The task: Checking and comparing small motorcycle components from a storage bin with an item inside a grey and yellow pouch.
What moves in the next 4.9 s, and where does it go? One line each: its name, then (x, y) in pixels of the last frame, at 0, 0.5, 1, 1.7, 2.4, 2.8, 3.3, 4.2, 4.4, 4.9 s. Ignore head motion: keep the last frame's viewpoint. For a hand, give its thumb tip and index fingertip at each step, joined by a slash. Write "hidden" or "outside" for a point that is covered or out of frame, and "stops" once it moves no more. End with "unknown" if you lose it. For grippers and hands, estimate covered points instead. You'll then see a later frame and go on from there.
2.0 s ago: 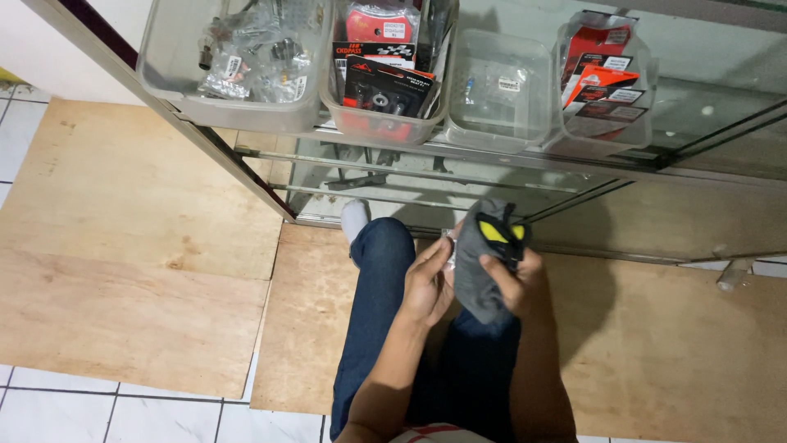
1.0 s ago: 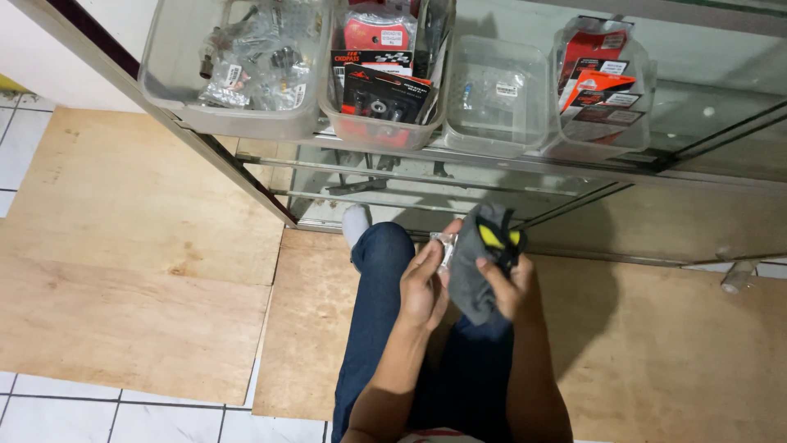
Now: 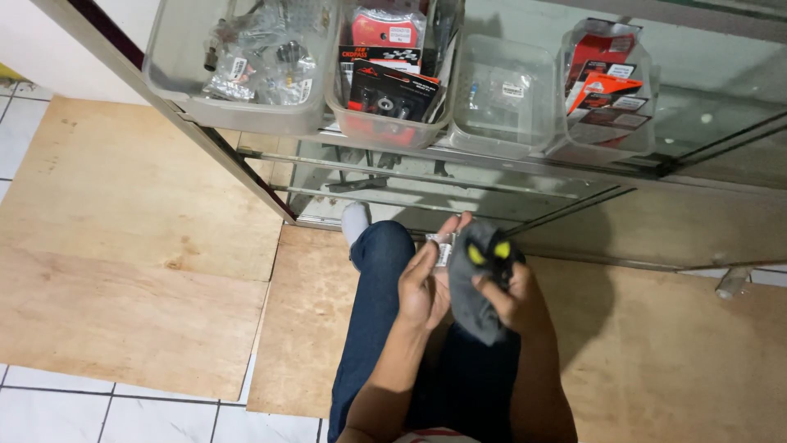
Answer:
grey and yellow cloth pouch: (478, 277) (478, 277) (492, 264) (462, 292) (495, 284) (512, 282) (505, 272) (495, 266) (505, 255) (493, 252)
small clear packet with brass part: (440, 249) (446, 247) hidden hidden (449, 243) (461, 243) (448, 238) (454, 248) (459, 246) (461, 231)
left hand: (430, 243)/(458, 219) (442, 246)/(469, 223) (447, 248)/(481, 232) (439, 242)/(471, 221) (444, 243)/(452, 229) (456, 257)/(457, 244) (457, 250)/(431, 211) (442, 245)/(459, 224) (441, 242)/(459, 224) (452, 245)/(464, 230)
right hand: (483, 276)/(481, 262) (483, 273)/(483, 259) (496, 265)/(499, 254) (469, 285)/(472, 277) (491, 290)/(487, 261) (517, 284)/(516, 256) (507, 279)/(510, 259) (501, 265)/(509, 249) (497, 260)/(507, 247) (495, 253)/(498, 238)

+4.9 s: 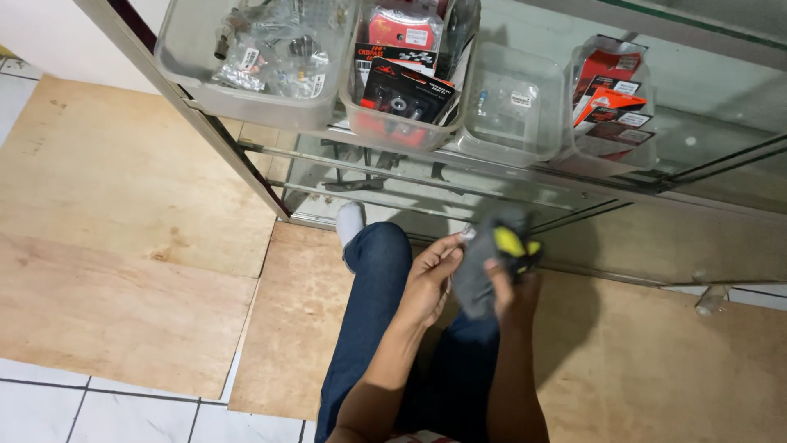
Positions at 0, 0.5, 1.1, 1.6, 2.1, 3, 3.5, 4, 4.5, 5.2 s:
grey and yellow cloth pouch: (493, 260) (501, 280) (463, 256) (453, 259) (450, 263) (452, 263) (448, 268) (442, 264) (470, 255) (525, 260)
small clear packet with brass part: (465, 236) (454, 247) (464, 207) hidden hidden (502, 108) stops
small clear packet with white label: hidden hidden hidden hidden hidden hidden hidden hidden (426, 227) (468, 245)
left hand: (455, 250)/(467, 236) (447, 241)/(449, 221) (463, 221)/(461, 214) (526, 114)/(551, 93) (506, 89)/(516, 80) (336, 162)/(328, 151) unknown
right hand: (496, 261)/(499, 247) (501, 289)/(502, 244) (471, 251)/(472, 249) (454, 256)/(453, 250) (450, 259)/(449, 249) (450, 258)/(452, 248) (448, 262)/(451, 250) (443, 258)/(447, 248) (469, 252)/(476, 250) (516, 266)/(529, 254)

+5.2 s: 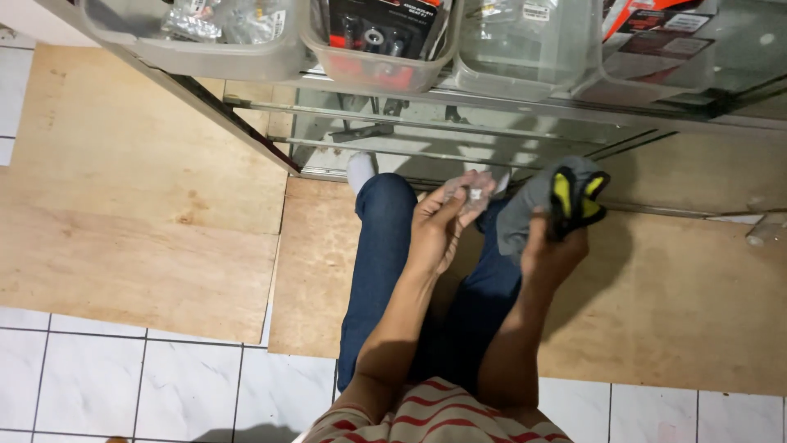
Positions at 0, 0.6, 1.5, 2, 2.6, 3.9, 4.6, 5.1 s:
grey and yellow cloth pouch: (547, 204) (546, 211) (476, 263) (478, 264) (484, 260) (517, 228) (523, 231) (510, 236)
small clear packet with white label: (477, 191) (474, 186) (485, 191) (492, 196) (497, 202) (474, 188) (484, 206) (482, 215)
left hand: (461, 192)/(475, 177) (450, 183)/(471, 170) (462, 188)/(484, 178) (471, 195)/(495, 186) (469, 189)/(505, 192) (450, 184)/(480, 171) (470, 208)/(486, 206) (470, 198)/(498, 197)
right hand: (536, 212)/(552, 196) (532, 214)/(544, 207) (477, 251)/(479, 233) (484, 249)/(483, 227) (489, 252)/(490, 225) (502, 239)/(496, 207) (526, 237)/(524, 188) (511, 246)/(520, 215)

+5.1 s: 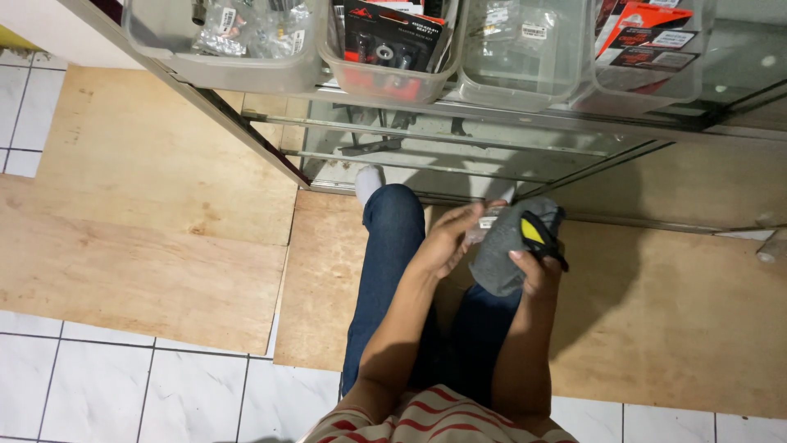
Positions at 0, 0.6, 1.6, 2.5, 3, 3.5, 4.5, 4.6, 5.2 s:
grey and yellow cloth pouch: (515, 244) (479, 259) (480, 264) (497, 244) (512, 240) (521, 244) (514, 252) (526, 250) (481, 261)
small clear packet with white label: (487, 221) (470, 198) (490, 206) (482, 205) (485, 217) (488, 214) (469, 202) (466, 199) (474, 201)
left hand: (474, 205)/(502, 205) (455, 196)/(469, 169) (470, 204)/(499, 192) (469, 208)/(502, 188) (461, 206)/(507, 191) (455, 204)/(506, 192) (441, 193)/(481, 177) (440, 192)/(477, 174) (469, 208)/(492, 186)
right hand: (517, 253)/(525, 222) (479, 254)/(479, 234) (483, 258)/(480, 240) (499, 236)/(498, 220) (515, 235)/(517, 213) (514, 242)/(516, 209) (515, 253)/(511, 217) (529, 251)/(528, 212) (487, 252)/(487, 229)

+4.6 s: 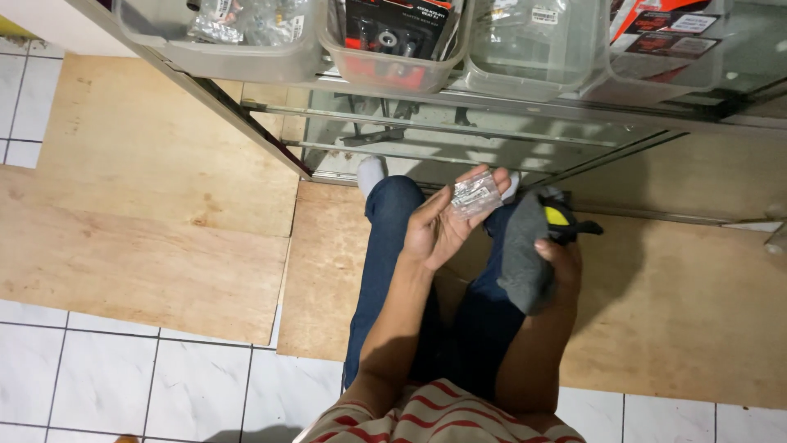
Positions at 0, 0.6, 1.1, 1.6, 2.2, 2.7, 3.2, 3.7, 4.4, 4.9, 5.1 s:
grey and yellow cloth pouch: (535, 245) (489, 256) (496, 251) (503, 249) (496, 250) (515, 234) (498, 251) (451, 222) (483, 227) (492, 232) (489, 243)
small clear packet with white label: (475, 193) (483, 195) (494, 195) hidden hidden hidden hidden (417, 187) hidden hidden hidden
left hand: (449, 185)/(487, 168) (478, 202)/(502, 180) (484, 207)/(507, 179) (498, 220)/(513, 190) (490, 210)/(511, 192) (498, 220)/(510, 196) (498, 221)/(507, 200) (424, 183)/(431, 169) (457, 202)/(461, 210) (462, 195)/(466, 220) (464, 198)/(453, 230)
right hand: (539, 247)/(538, 207) (495, 247)/(496, 223) (499, 240)/(499, 222) (504, 237)/(504, 218) (497, 240)/(499, 222) (518, 229)/(519, 209) (495, 245)/(497, 228) (547, 213)/(522, 215) (485, 259)/(498, 227) (474, 259)/(504, 233) (471, 264)/(515, 212)

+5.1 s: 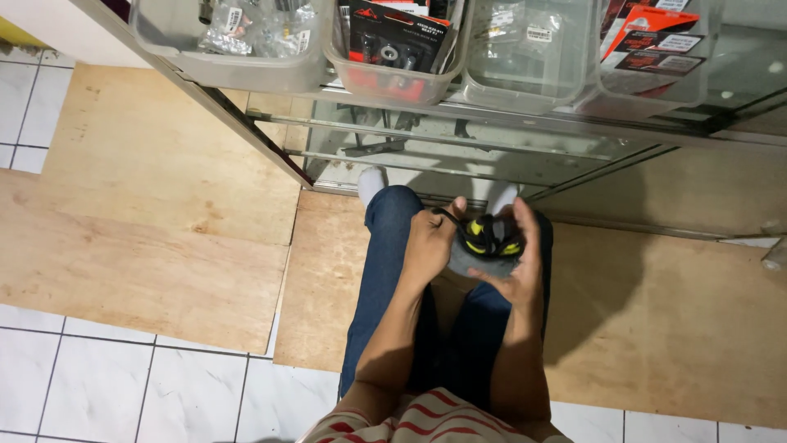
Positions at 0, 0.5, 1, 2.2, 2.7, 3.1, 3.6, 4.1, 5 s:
grey and yellow cloth pouch: (484, 245) (481, 234) (489, 233) (466, 235) (474, 244) (526, 234) (547, 226) (544, 220) (508, 226)
small clear packet with white label: hidden hidden (468, 193) (464, 190) (479, 193) (471, 204) (487, 210) (486, 216) hidden
left hand: (460, 201)/(449, 233) (450, 196)/(457, 214) (448, 196)/(473, 183) (444, 194)/(469, 177) (455, 195)/(482, 180) (448, 196)/(479, 181) (460, 199)/(497, 186) (467, 205)/(496, 193) (467, 203)/(495, 192)
right hand: (467, 266)/(510, 215) (469, 249)/(484, 221) (485, 241)/(497, 228) (489, 240)/(493, 227) (497, 247)/(505, 238) (533, 245)/(543, 230) (544, 236)/(556, 222) (545, 232)/(559, 220) (505, 242)/(523, 226)

